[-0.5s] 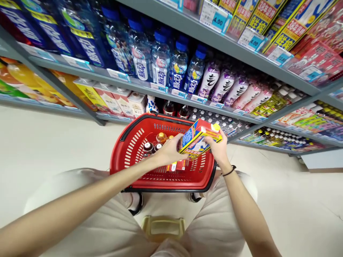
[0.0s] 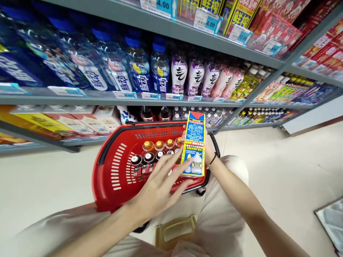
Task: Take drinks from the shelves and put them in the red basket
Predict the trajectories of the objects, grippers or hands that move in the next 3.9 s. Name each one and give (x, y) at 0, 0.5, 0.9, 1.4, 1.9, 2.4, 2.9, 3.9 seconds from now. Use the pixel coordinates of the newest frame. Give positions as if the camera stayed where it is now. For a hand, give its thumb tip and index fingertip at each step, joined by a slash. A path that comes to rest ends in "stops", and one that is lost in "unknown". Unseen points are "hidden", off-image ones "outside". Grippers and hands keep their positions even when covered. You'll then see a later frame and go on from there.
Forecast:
large yellow and blue coconut drink carton: (195, 143) (188, 144) (182, 143) (180, 135) (181, 129) (175, 140) stops
left hand: (185, 176)/(191, 159) (182, 170)/(188, 152) (180, 157)/(171, 140) (172, 146)/(169, 138) (165, 139)/(168, 141) (171, 143)/(179, 144) (167, 149)/(172, 145) (170, 149)/(173, 145)
right hand: (199, 119)/(191, 129) (195, 123)/(190, 129) (194, 128)/(188, 130) (199, 120)/(186, 121) (195, 122)/(184, 113) (178, 136)/(186, 116) (187, 128)/(183, 114) (185, 130)/(183, 115)

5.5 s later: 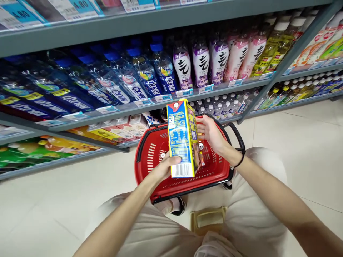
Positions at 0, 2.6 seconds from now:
large yellow and blue coconut drink carton: (183, 138) (204, 134)
left hand: (181, 159)/(191, 144) (190, 165)/(197, 150)
right hand: (202, 114)/(191, 123) (221, 107)/(202, 120)

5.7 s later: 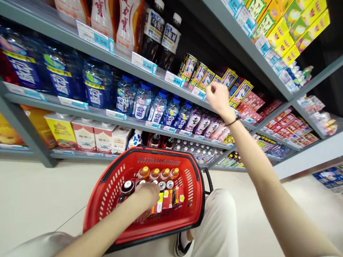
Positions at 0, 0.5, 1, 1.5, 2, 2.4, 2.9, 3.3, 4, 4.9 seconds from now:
small yellow and black coconut drink carton: (207, 80) (207, 80) (213, 83) (182, 155) (180, 163) (180, 164) (179, 161) (182, 162) (171, 162) (126, 213)
left hand: (152, 198)/(154, 194) (153, 196)/(156, 192) (158, 190)/(157, 190) (171, 151)/(168, 150) (170, 163)/(178, 159) (169, 164)/(178, 160) (180, 158)/(177, 150) (179, 159)/(175, 150) (171, 155)/(166, 148) (150, 198)/(145, 199)
right hand: (208, 87)/(203, 93) (207, 84)/(213, 68) (215, 78)/(220, 71) (184, 149)/(190, 138) (179, 170)/(182, 158) (180, 170)/(182, 159) (180, 166)/(174, 164) (186, 160)/(178, 170) (178, 174)/(179, 157) (188, 175)/(188, 177)

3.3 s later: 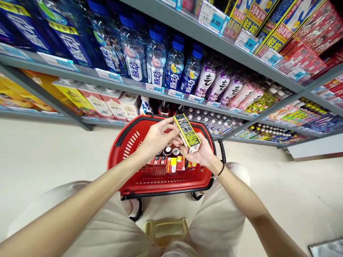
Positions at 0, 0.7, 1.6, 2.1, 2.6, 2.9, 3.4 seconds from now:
small yellow and black coconut drink carton: (187, 133) (175, 133) (143, 170) (142, 172) stops
left hand: (182, 130)/(179, 118) (172, 124)/(169, 116) (163, 161)/(159, 161) unknown
right hand: (192, 130)/(182, 142) (182, 146)/(184, 127) (196, 147)/(196, 148) (201, 152)/(198, 154) (206, 155)/(199, 156) (202, 155)/(197, 157) (190, 155)/(189, 155)

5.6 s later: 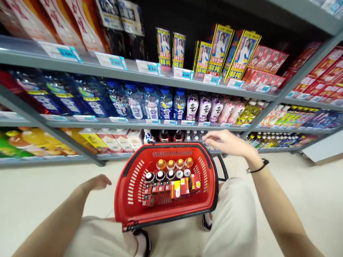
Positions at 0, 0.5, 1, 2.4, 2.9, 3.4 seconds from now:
right hand: (206, 141)/(203, 143) (209, 140)/(207, 142) (202, 148)/(199, 150) (198, 166)/(198, 166) (197, 168)/(196, 166) (196, 169)/(195, 166)

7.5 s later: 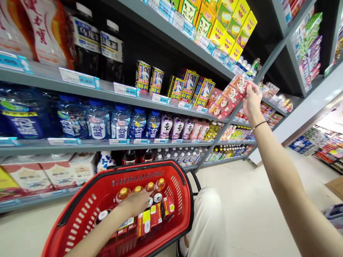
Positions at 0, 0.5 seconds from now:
red multipack of milk drink boxes: (234, 93) (150, 188)
left hand: (145, 200)/(146, 203) (144, 178)/(148, 175)
right hand: (246, 88)/(244, 84) (156, 174)/(155, 166)

